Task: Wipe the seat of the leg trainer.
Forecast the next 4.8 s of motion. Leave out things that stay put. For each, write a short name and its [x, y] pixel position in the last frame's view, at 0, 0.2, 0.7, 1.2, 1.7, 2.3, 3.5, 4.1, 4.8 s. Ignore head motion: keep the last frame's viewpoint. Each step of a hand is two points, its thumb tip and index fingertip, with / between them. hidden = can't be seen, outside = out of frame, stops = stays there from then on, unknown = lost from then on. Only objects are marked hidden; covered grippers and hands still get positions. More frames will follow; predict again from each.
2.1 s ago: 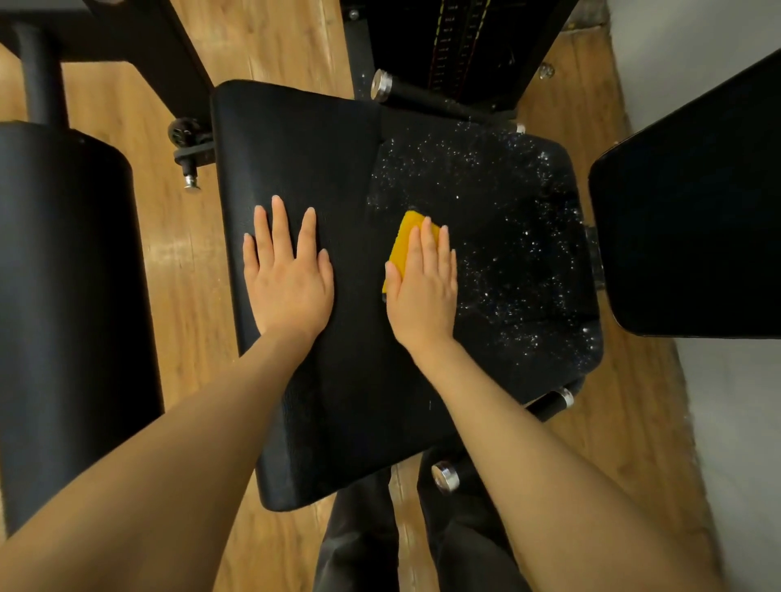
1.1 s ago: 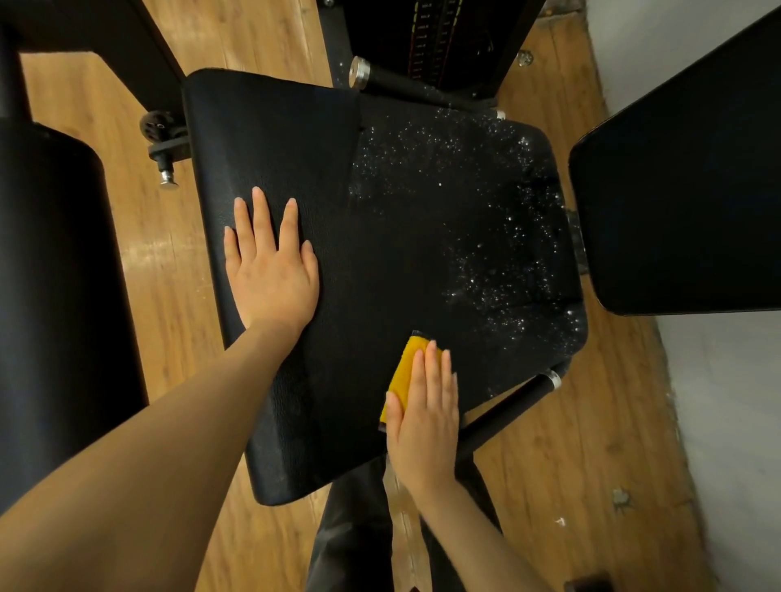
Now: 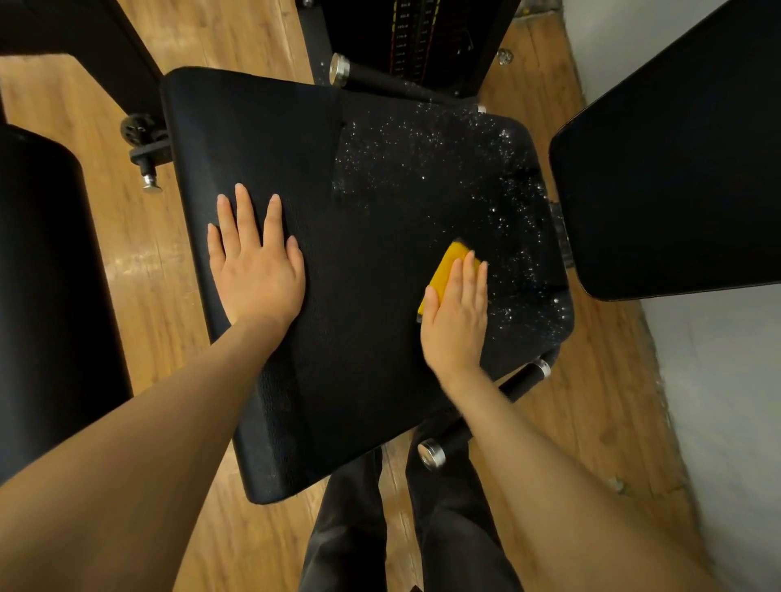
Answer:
yellow sponge: [445, 273] [429, 366] [469, 294] [473, 313] [452, 352] [451, 370] [536, 328] [543, 308] [514, 312]
right hand: [432, 287]/[464, 259] [418, 378]/[447, 348] [456, 306]/[484, 279] [456, 317]/[493, 296] [432, 350]/[476, 338] [431, 365]/[476, 357] [523, 326]/[557, 325] [530, 308]/[565, 302] [500, 317]/[534, 299]

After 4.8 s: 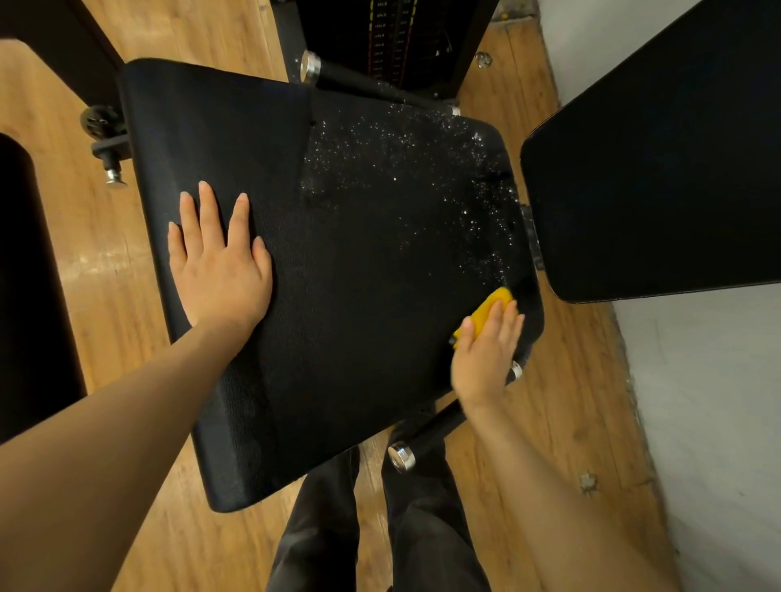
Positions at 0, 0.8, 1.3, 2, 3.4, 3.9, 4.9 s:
yellow sponge: [484, 314] [458, 327] [488, 265] [478, 252] [456, 230] [437, 229] [388, 238]
right hand: [471, 319]/[504, 301] [442, 336]/[475, 313] [477, 270]/[507, 251] [463, 258]/[496, 242] [441, 239]/[473, 216] [425, 237]/[458, 211] [377, 254]/[402, 220]

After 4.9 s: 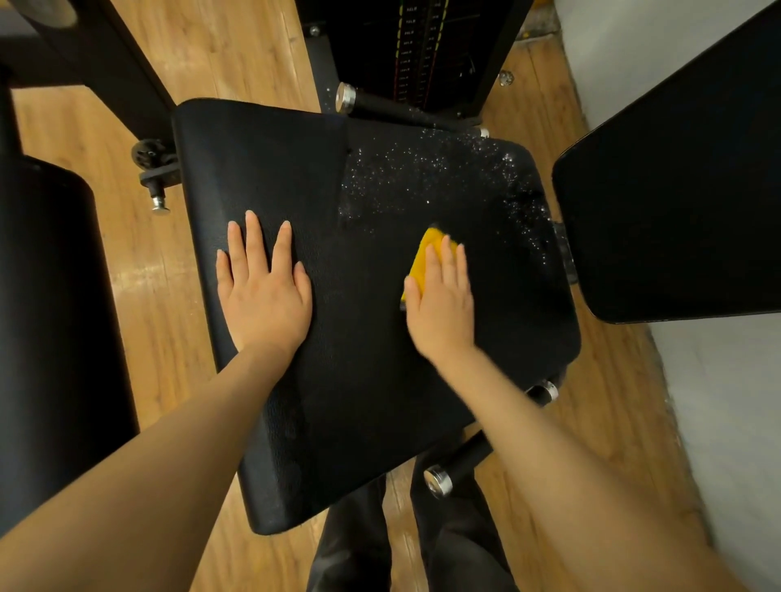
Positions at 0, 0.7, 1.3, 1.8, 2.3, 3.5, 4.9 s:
yellow sponge: [422, 260] [406, 262] [408, 211] [388, 216] [372, 305] [356, 184] [348, 136]
left hand: [294, 261]/[277, 222] [294, 262]/[277, 223] [295, 261]/[278, 222] [295, 263]/[277, 223] [294, 261]/[278, 222] [295, 262]/[279, 222] [297, 185]/[279, 150]
right hand: [412, 276]/[436, 242] [397, 281]/[417, 241] [399, 228]/[420, 193] [378, 231]/[403, 193] [360, 326]/[381, 280] [348, 201]/[360, 161] [345, 151]/[353, 112]

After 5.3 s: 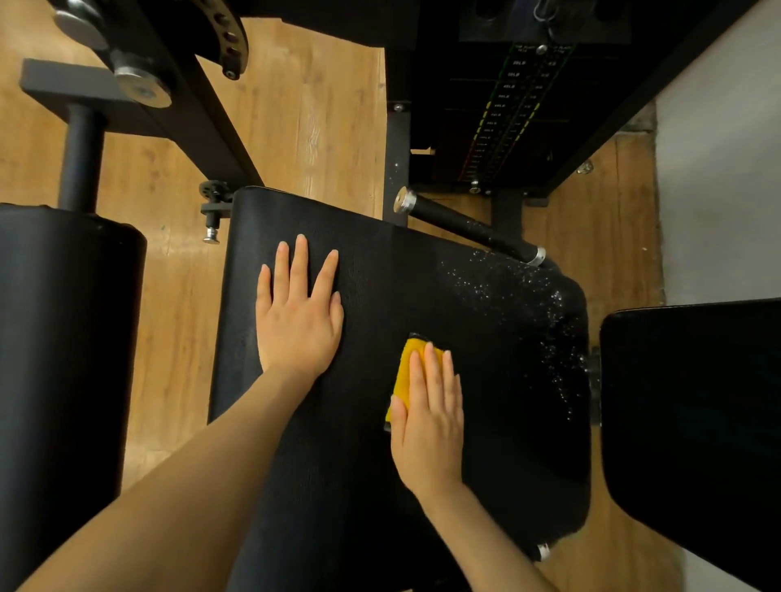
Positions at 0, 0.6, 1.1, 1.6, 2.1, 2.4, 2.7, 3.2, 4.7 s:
yellow sponge: [409, 376] [431, 368] [456, 269] [462, 305] [466, 363] [496, 273] [492, 324] [521, 278] [548, 286]
left hand: [332, 291]/[324, 249] [333, 289]/[326, 249] [333, 290]/[326, 250] [333, 289]/[326, 249] [334, 289]/[327, 249] [334, 290]/[326, 250] [335, 289]/[327, 249] [335, 289]/[328, 249] [409, 293]/[410, 254]
right hand: [397, 395]/[420, 355] [420, 390]/[443, 351] [444, 284]/[471, 252] [451, 315]/[479, 284] [454, 380]/[483, 344] [487, 284]/[513, 257] [479, 337]/[508, 306] [508, 284]/[540, 260] [537, 291]/[551, 261]

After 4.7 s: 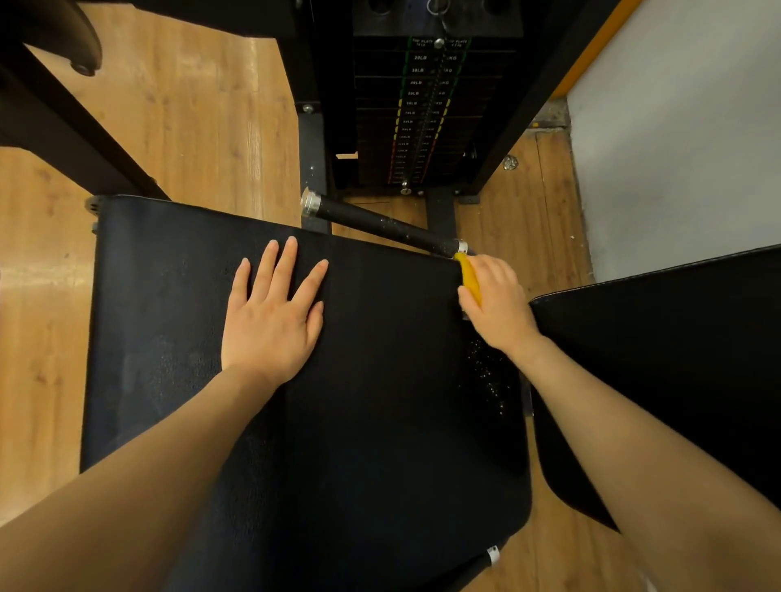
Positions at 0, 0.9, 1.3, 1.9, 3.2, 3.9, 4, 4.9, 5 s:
yellow sponge: [469, 280] [477, 288] [475, 326] [457, 410] [495, 348] [486, 342] [487, 353] outside outside
left hand: [317, 300]/[316, 258] [317, 299]/[317, 256] [317, 299]/[317, 256] [317, 298]/[317, 255] [318, 297]/[317, 255] [318, 299]/[316, 257] [317, 299]/[317, 257] outside outside
right hand: [458, 285]/[470, 254] [461, 300]/[491, 276] [462, 333]/[494, 309] [444, 422]/[474, 391] [485, 359]/[511, 334] [470, 344]/[504, 319] [471, 361]/[501, 336] outside outside

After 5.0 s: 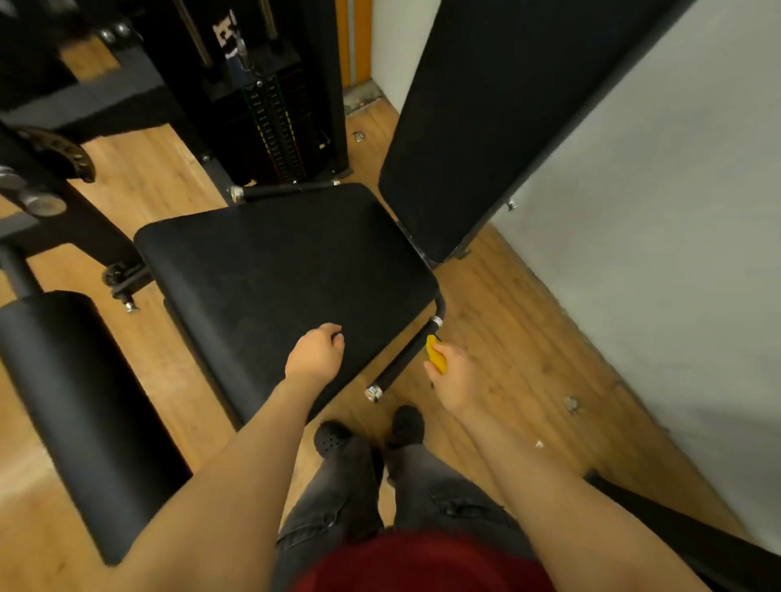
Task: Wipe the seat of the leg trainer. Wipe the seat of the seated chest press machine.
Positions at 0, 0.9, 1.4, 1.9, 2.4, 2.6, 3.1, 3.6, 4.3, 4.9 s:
yellow sponge: [436, 354] outside outside outside outside outside outside outside outside outside
left hand: [338, 333]/[338, 325] [469, 457]/[467, 446] [611, 526]/[601, 515] outside outside outside outside outside outside outside
right hand: [426, 364]/[434, 347] outside outside outside outside outside outside outside outside outside

